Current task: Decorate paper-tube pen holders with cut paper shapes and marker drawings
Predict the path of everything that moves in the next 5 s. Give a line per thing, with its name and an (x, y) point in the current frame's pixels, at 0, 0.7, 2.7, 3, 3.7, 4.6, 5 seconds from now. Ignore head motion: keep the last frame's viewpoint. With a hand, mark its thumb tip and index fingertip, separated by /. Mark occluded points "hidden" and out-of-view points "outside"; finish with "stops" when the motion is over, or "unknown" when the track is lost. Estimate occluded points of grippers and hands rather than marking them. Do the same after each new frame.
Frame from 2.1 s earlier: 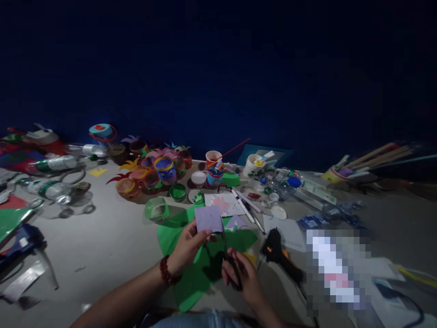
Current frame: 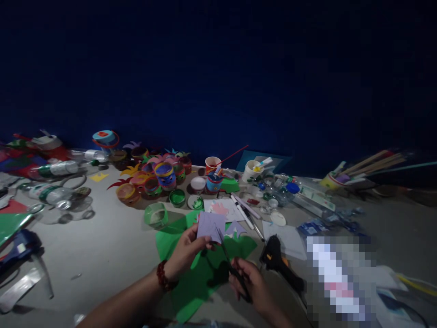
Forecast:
lavender paper piece: (211, 227) (213, 228) (216, 229) (217, 229) (217, 230) stops
right hand: (228, 272)/(234, 277) (228, 275)/(240, 279) (229, 280)/(246, 284) (230, 281)/(246, 284) (232, 282)/(247, 285) (235, 284)/(248, 286) (238, 285)/(249, 287)

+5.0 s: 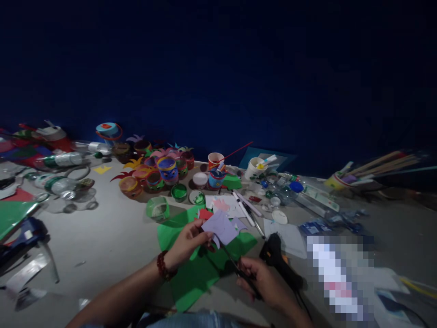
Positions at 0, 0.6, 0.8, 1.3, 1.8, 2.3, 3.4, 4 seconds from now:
right hand: (237, 279)/(248, 282) (237, 279)/(247, 282) (236, 278)/(247, 281) (232, 274)/(244, 280) (230, 273)/(242, 279) (228, 272)/(241, 278) (231, 268)/(240, 279) (232, 266)/(241, 278)

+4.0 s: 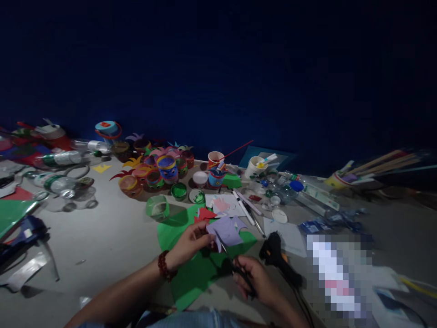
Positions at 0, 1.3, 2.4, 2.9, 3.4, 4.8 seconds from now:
lavender paper piece: (224, 231) (224, 230) (221, 237) (218, 238) (215, 237) (213, 237)
black-handled scissors: (234, 266) (235, 264) (231, 263) (227, 265) (224, 265) hidden
left hand: (217, 236)/(215, 239) (217, 235)/(214, 239) (221, 247)/(222, 239) (219, 245)/(217, 238) stops
right hand: (232, 265)/(241, 277) (232, 262)/(236, 273) (233, 267)/(224, 273) (229, 271)/(220, 276) (230, 268)/(219, 276) unknown

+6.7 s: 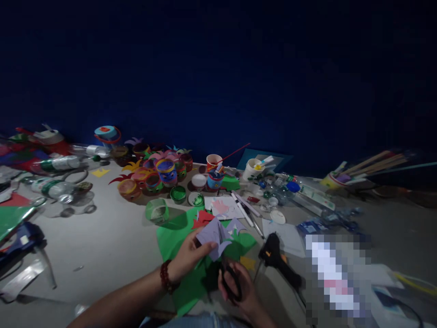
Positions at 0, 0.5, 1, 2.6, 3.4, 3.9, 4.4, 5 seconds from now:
lavender paper piece: (213, 237) (213, 239) (213, 239) (212, 236) (204, 226) stops
black-handled scissors: (223, 266) (223, 269) (224, 270) (226, 273) (226, 257) (228, 255) (232, 259) (232, 259)
left hand: (216, 243)/(214, 236) (215, 239)/(214, 236) (215, 239)/(212, 235) (211, 235)/(212, 228) (204, 226)/(204, 220) stops
right hand: (226, 270)/(223, 281) (224, 272)/(223, 283) (225, 275)/(223, 280) (223, 275)/(224, 279) (236, 269)/(235, 260) (233, 271)/(233, 261) (323, 246)/(316, 240) (336, 255)/(328, 243)

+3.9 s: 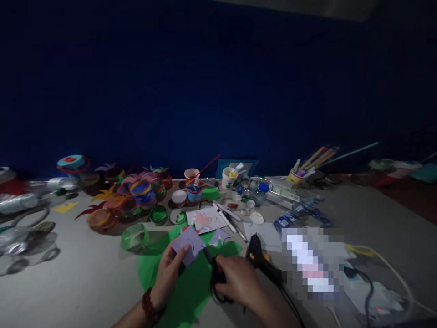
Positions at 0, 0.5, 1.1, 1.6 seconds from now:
right hand: (222, 285)/(221, 274) (293, 236)/(288, 232) (308, 242)/(300, 233) (307, 241)/(302, 232)

